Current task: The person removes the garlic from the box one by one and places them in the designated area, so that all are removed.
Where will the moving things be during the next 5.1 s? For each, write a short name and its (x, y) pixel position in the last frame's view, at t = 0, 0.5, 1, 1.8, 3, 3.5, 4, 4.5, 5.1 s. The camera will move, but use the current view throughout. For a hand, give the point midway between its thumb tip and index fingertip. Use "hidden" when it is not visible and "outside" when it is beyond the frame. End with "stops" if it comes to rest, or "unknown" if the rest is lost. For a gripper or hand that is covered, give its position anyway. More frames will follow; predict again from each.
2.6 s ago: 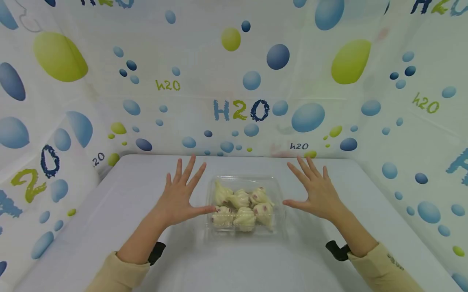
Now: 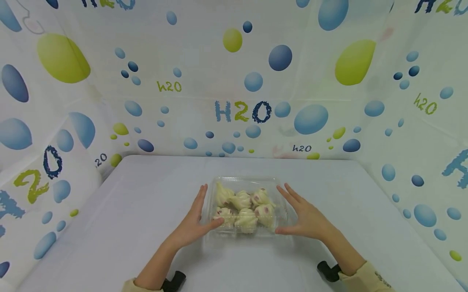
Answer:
clear plastic box's hinged lid: (246, 201) (246, 201) (246, 201) (246, 201) (246, 200) (247, 199) (247, 199) (247, 199) (249, 192)
left hand: (208, 200) (210, 204) (214, 210) (215, 210) (212, 207) (210, 206) stops
right hand: (271, 208) (270, 210) (269, 211) (268, 209) (268, 206) (268, 202) (268, 202) (267, 201) (270, 194)

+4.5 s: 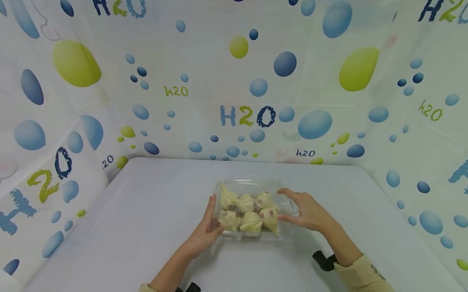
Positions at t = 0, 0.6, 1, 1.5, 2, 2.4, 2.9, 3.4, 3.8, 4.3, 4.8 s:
clear plastic box's hinged lid: (252, 202) (254, 195) (254, 186) (253, 173) (254, 169) (253, 166) (253, 159) (252, 156) (251, 157) (251, 168) (251, 171)
right hand: (271, 205) (274, 198) (276, 187) (278, 172) (279, 167) (277, 170) (279, 167) (278, 163) (272, 166) (272, 171) (272, 173)

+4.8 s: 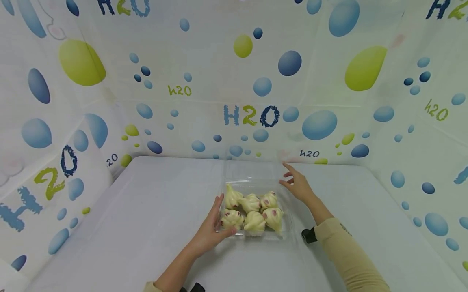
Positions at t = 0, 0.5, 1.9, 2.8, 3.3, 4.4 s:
right hand: (275, 172) (276, 173) (266, 172) (249, 179) (238, 183) (225, 187)

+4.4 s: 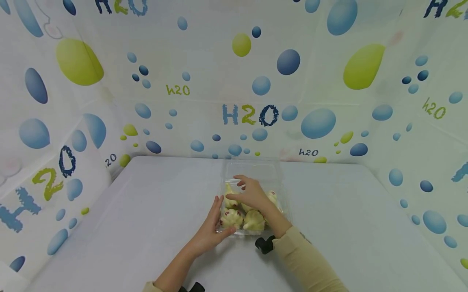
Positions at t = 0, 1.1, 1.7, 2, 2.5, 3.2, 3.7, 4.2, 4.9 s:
white garlic bulb: (230, 197) (230, 196) (232, 189) (233, 187) (237, 185) (251, 181) (259, 182) (266, 181) (285, 175)
right hand: (224, 186) (221, 193) (223, 186) (225, 183) (230, 182) (243, 177) (253, 177) (261, 177) (281, 171)

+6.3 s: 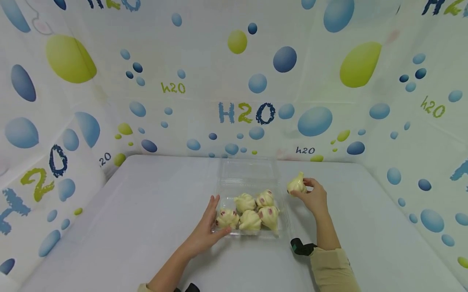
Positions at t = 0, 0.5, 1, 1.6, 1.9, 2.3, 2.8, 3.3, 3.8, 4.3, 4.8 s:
right hand: (292, 186) (292, 191) (294, 194) (295, 192) (298, 186) (301, 180) (299, 176) (289, 173) (272, 176) (252, 181) (240, 187)

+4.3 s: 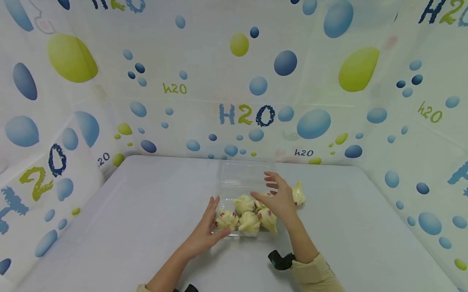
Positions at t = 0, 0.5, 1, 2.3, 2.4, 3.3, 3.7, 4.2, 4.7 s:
white garlic bulb: (245, 204) (245, 204) (245, 204) (239, 203) (239, 203) (244, 193) (252, 190) (260, 187) (273, 182)
right hand: (252, 183) (240, 188) (234, 193) (230, 204) (230, 204) (235, 194) (244, 190) (252, 186) (265, 182)

